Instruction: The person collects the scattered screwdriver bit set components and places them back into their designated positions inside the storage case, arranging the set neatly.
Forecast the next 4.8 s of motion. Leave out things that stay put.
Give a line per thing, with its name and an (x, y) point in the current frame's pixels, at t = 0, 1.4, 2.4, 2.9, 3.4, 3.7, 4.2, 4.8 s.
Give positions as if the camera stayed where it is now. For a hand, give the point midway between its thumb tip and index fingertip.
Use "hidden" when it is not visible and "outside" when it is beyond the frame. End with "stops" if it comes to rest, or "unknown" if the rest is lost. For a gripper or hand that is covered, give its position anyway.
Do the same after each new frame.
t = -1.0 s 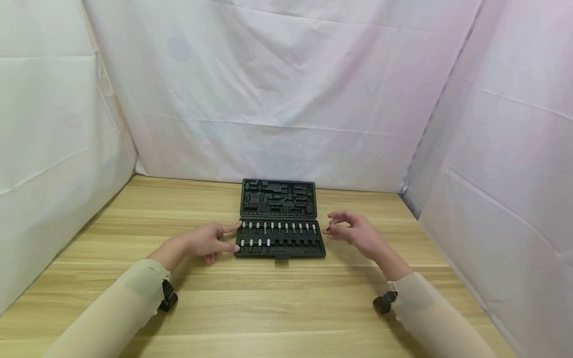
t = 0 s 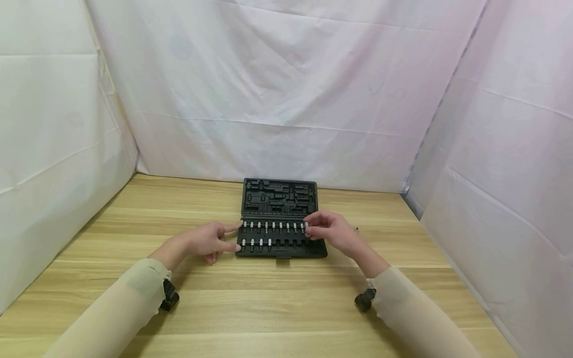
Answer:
silver socket bit with dark tip: (306, 227) (277, 242) stops
right hand: (307, 227) (278, 240) (275, 240) (276, 240) (280, 238) (298, 231) (345, 229) (359, 243)

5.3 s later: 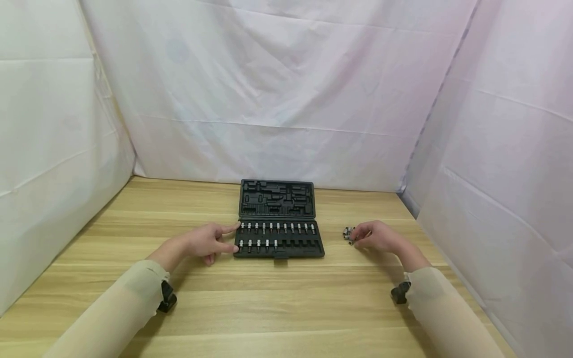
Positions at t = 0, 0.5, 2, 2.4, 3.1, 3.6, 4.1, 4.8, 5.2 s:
silver socket bit with dark tip: (353, 240) (353, 241) (321, 228) (309, 228) (286, 236) (284, 242) stops
right hand: (355, 245) (355, 247) (322, 227) (309, 229) (286, 238) (284, 243) (282, 240) stops

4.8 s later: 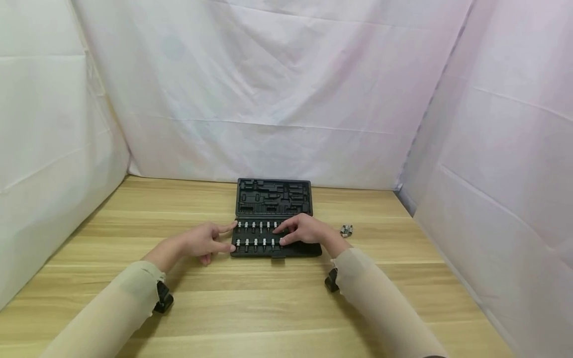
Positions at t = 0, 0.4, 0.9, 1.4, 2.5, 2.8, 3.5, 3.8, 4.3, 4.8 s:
silver socket bit with dark tip: hidden hidden hidden hidden hidden hidden (348, 234) (346, 236) (338, 230) (327, 226)
right hand: (277, 239) (276, 239) (276, 239) (277, 239) (313, 223) (338, 223) (349, 238) (348, 241) (340, 233) (328, 226)

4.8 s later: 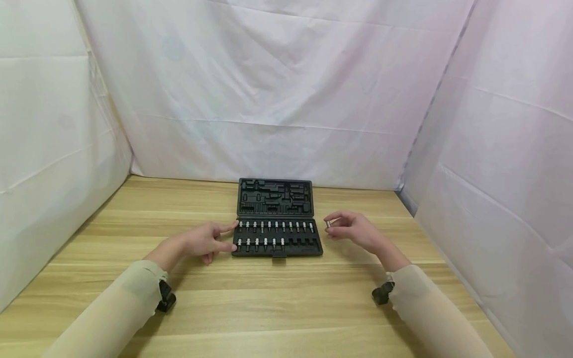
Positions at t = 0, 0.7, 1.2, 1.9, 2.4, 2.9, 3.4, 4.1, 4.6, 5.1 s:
silver socket bit with dark tip: (328, 226) (313, 227) (303, 229) (291, 239) stops
right hand: (329, 226) (314, 227) (304, 229) (291, 239) (291, 242) (289, 239) (288, 239) (289, 239) (294, 235) (336, 225)

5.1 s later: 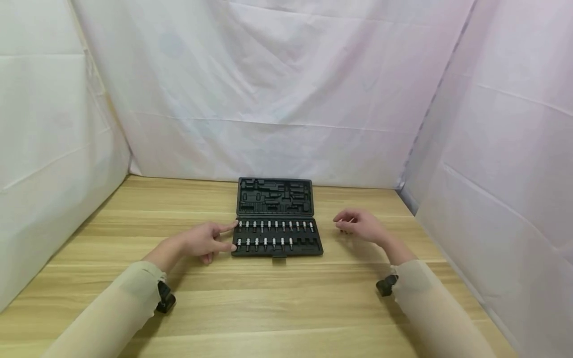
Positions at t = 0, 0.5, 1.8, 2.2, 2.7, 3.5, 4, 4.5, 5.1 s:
silver socket bit with dark tip: (352, 229) (352, 229) (346, 227) (329, 223) (318, 225) (302, 234) (299, 239) stops
right hand: (337, 225) (356, 232) (348, 229) (329, 223) (319, 223) (302, 234) (300, 240) (300, 243) (296, 238)

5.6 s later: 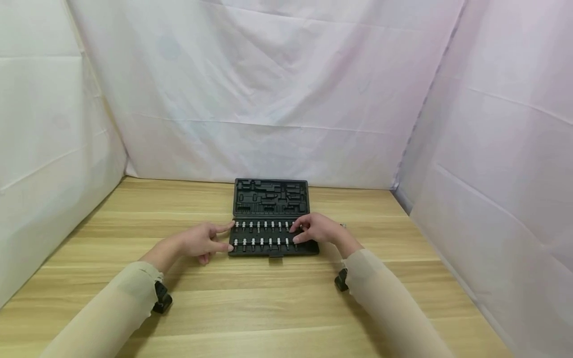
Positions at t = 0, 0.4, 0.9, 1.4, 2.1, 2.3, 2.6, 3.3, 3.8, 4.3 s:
right hand: (292, 238) (292, 237) (292, 238) (292, 238) (292, 237) (292, 238) (292, 238) (304, 223) (337, 214) (345, 227)

